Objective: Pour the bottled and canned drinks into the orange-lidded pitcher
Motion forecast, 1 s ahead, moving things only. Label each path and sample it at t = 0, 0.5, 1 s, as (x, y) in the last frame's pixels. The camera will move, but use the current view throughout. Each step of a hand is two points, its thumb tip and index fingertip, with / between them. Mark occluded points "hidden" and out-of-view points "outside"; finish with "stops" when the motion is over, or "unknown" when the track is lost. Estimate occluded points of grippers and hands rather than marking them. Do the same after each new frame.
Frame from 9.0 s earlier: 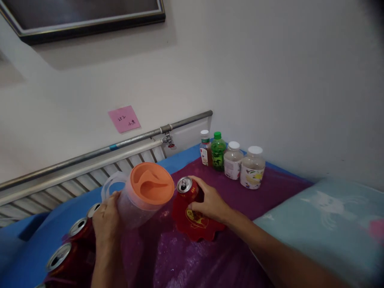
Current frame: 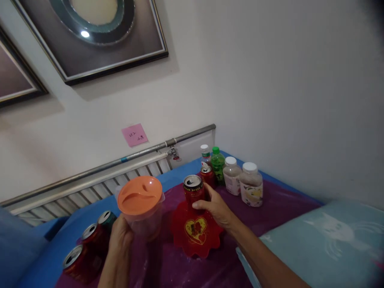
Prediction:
dark red can with black rim: (194, 192) (194, 192) (188, 200)
right hand: (194, 204)/(193, 184) (194, 203)/(193, 183) (189, 213)/(186, 190)

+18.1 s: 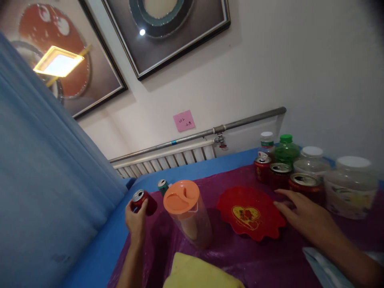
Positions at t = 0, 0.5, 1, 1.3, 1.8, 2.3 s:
clear pitcher with orange lid: (188, 214) (188, 214) (185, 214) (184, 210) (193, 194) (200, 180)
red can with yellow characters: (143, 203) (223, 253) (254, 180) (252, 184) (251, 184) (246, 189)
left hand: (143, 197)/(134, 197) (192, 261)/(178, 214) (183, 203)/(182, 203) (180, 194)/(179, 194) unknown

